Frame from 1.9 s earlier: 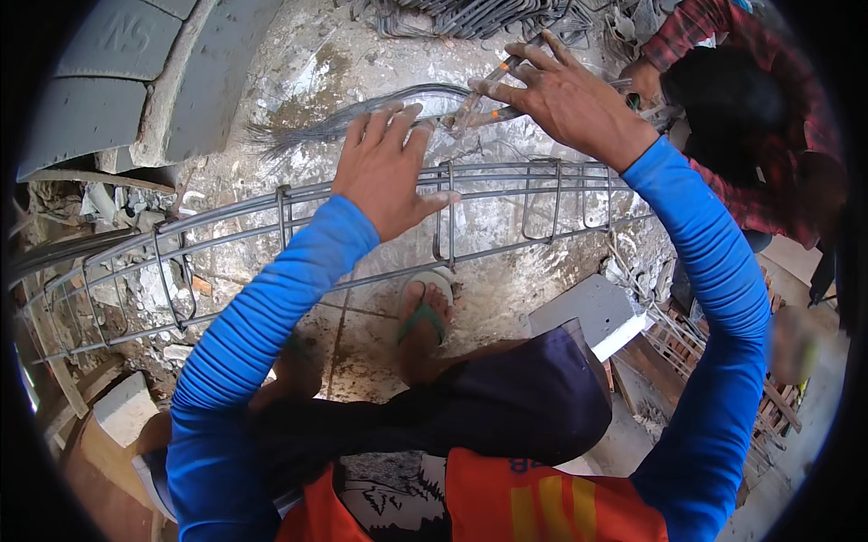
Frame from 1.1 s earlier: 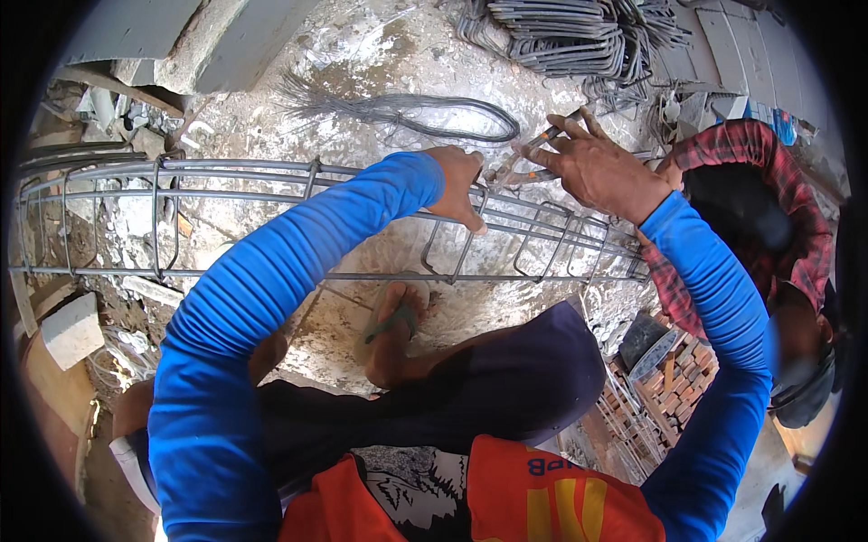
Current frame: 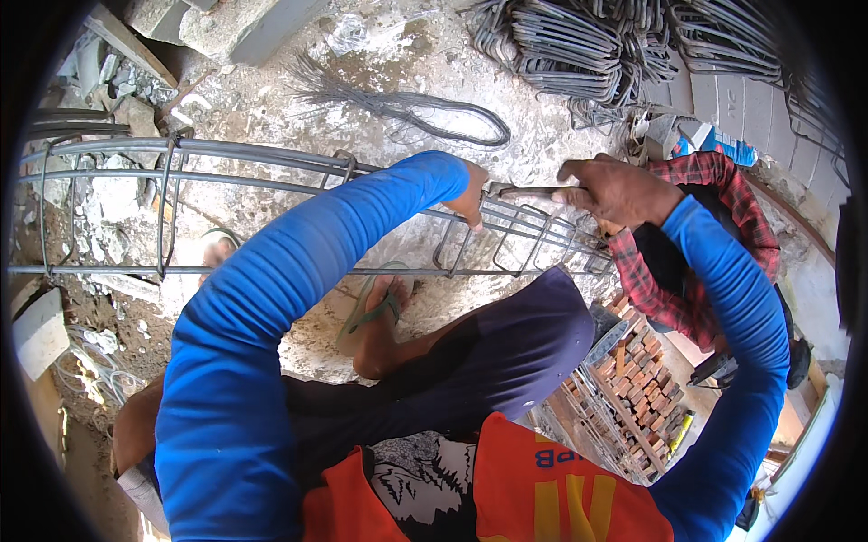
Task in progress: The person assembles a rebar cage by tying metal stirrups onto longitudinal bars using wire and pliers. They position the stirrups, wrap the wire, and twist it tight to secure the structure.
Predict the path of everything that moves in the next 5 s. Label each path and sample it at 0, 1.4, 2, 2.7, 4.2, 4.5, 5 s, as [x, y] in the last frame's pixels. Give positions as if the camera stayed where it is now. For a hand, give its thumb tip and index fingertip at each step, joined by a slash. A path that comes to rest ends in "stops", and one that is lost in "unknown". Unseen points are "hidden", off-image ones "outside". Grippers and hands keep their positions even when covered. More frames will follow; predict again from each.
long metal pliers with orange-marked handles: [534, 194] [535, 198] [537, 189] [532, 194] [538, 208] [529, 249] [537, 226]
left hand: [474, 234]/[470, 187] [474, 234]/[455, 193] [472, 237]/[456, 192] [473, 237]/[456, 193] [469, 231]/[457, 179] [470, 236]/[461, 183] [467, 233]/[456, 176]
right hand: [566, 214]/[567, 190] [565, 220]/[572, 183] [574, 205]/[569, 166] [573, 214]/[575, 169] [562, 234]/[577, 196] [536, 279]/[546, 277] [566, 241]/[568, 227]

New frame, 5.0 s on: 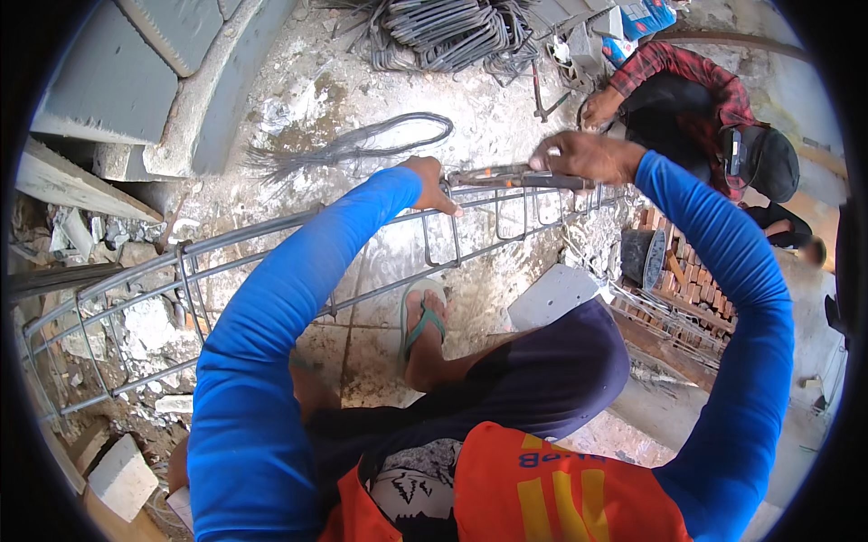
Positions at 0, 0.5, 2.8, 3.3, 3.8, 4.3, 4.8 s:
long metal pliers with orange-marked handles: [510, 178] [536, 220] [494, 303] stops
long rebar cage with stirrups: [377, 244] [419, 222] [390, 231] stops
left hand: [461, 219]/[429, 180] [467, 195]/[473, 179] [349, 183]/[349, 172] [330, 154]/[327, 147] [288, 165]/[288, 158] [296, 136]/[299, 123] [291, 169]/[297, 156]
right hand: [540, 175]/[538, 165] [531, 232]/[525, 226] [475, 106]/[477, 105] [503, 49]/[502, 41] [504, 100]/[511, 90] unknown

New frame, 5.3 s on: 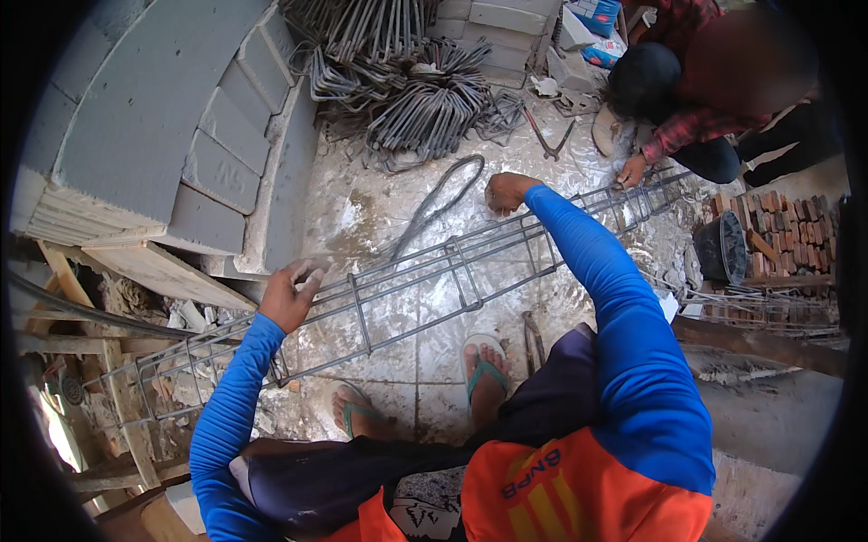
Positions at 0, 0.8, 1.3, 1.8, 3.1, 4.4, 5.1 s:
left hand: [319, 274]/[324, 266] [321, 278]/[325, 274] [348, 164]/[376, 167] [239, 180]/[265, 192] [260, 212]/[282, 226] [274, 207]/[289, 222] [320, 157]/[326, 181]
right hand: [493, 206]/[498, 208] [501, 207]/[499, 200] [450, 189]/[463, 170] [439, 136]/[445, 127] [436, 62]/[460, 16] [446, 31]/outside [455, 26]/[485, 0]

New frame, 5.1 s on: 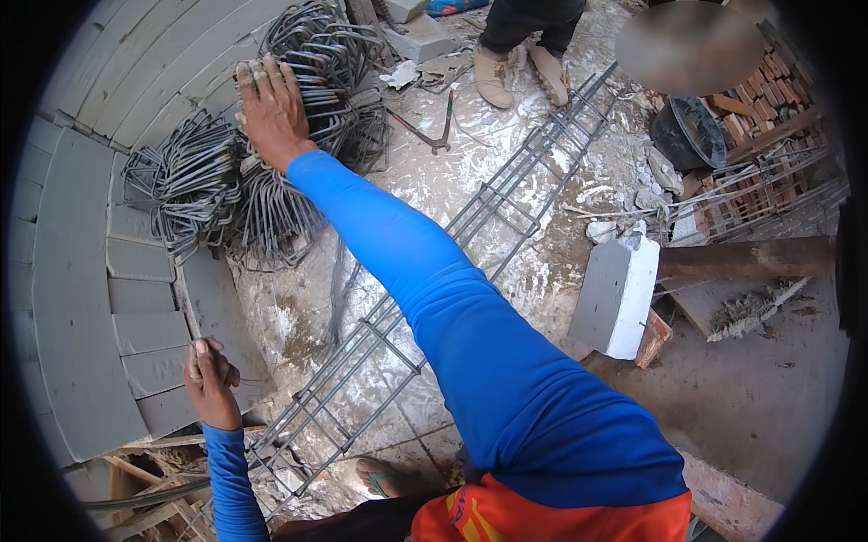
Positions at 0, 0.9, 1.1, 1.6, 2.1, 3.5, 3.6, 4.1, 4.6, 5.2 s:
bundle of rectangular steel stirrups: [323, 61] [343, 81] [344, 96] [329, 110] [313, 125] [296, 162] [302, 167] [287, 173] [150, 177] [157, 286]
left hand: [195, 342]/[215, 350] [375, 45]/[341, 14] [353, 54]/[313, 39] [290, 60]/[272, 56] [274, 197]/[244, 181] [232, 251]/[266, 240] [242, 257]/[267, 247] [232, 300]/[260, 274] [88, 300]/[127, 265] [150, 349]/[159, 321]
right hand: [238, 113]/[241, 68] [230, 160]/[242, 110] [242, 149]/[244, 109] [404, 74]/[408, 79] [323, 66]/[319, 81] [335, 76]/[315, 98] [337, 94]/[314, 107] [338, 74]/[313, 84] [125, 110]/[157, 72] [156, 346]/[156, 282]

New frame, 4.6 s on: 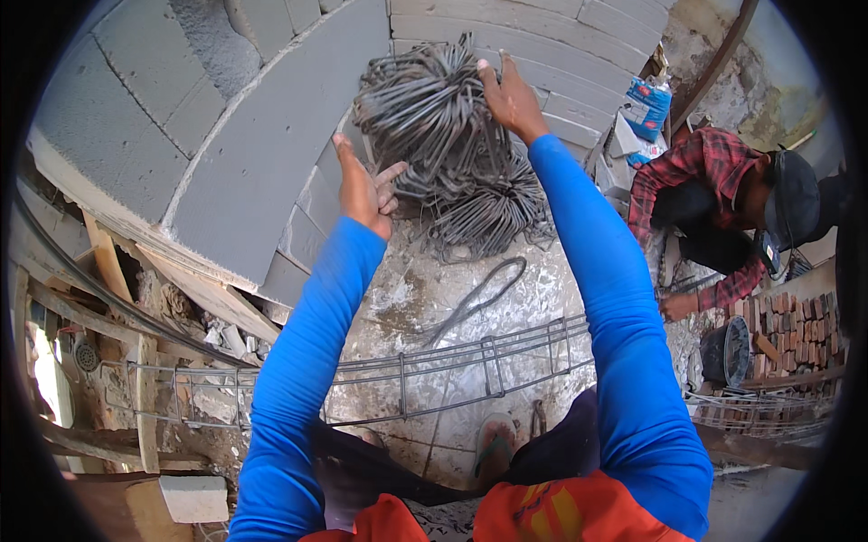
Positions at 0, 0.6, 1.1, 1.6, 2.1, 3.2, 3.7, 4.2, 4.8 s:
long rebar cage with stirrups: [445, 377] [445, 377] [445, 377] [445, 377] [439, 367] [391, 381] [397, 373] stops
left hand: [339, 134]/[375, 148] [366, 230]/[380, 218] [373, 224]/[391, 228] [439, 324]/[446, 290] [327, 361]/[310, 361] [319, 372]/[333, 378] [341, 360]/[358, 363] [335, 361]/[350, 361] [337, 370]/[347, 366]
right hand: [492, 63]/[511, 58] [420, 246]/[437, 200] [513, 298]/[506, 281] [531, 302]/[532, 292] [622, 323]/[623, 316] [635, 305]/[638, 301] [642, 301]/[646, 299] [636, 302]/[637, 303] [643, 301]/[645, 302]

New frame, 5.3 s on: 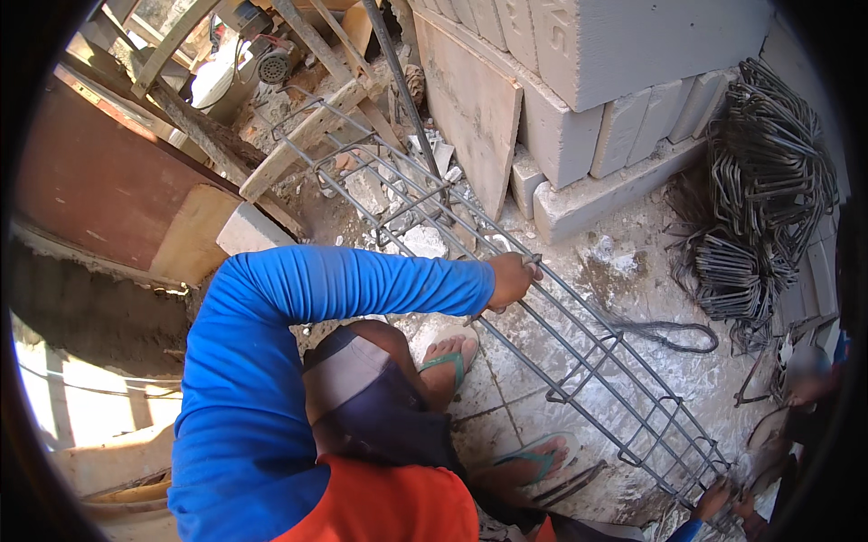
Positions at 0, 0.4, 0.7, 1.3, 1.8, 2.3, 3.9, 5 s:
long rebar cage with stirrups: [545, 329] [558, 329] [558, 321] [472, 254] [478, 238] [497, 257] [485, 257] [491, 295]
left hand: [534, 273]/[538, 281] [505, 291]/[514, 284] [501, 295]/[506, 286] [326, 162]/[337, 160] [360, 148]/[370, 150] [307, 161]/[322, 161] [326, 167]/[326, 167] [339, 157]/[344, 158]
right hand: [724, 476]/[723, 479] [703, 422]/[717, 406] [567, 406]/[590, 361] [609, 401]/[604, 375] [643, 421]/[644, 392] [652, 432]/[652, 411] [670, 442]/[671, 416] [508, 240]/[509, 229]

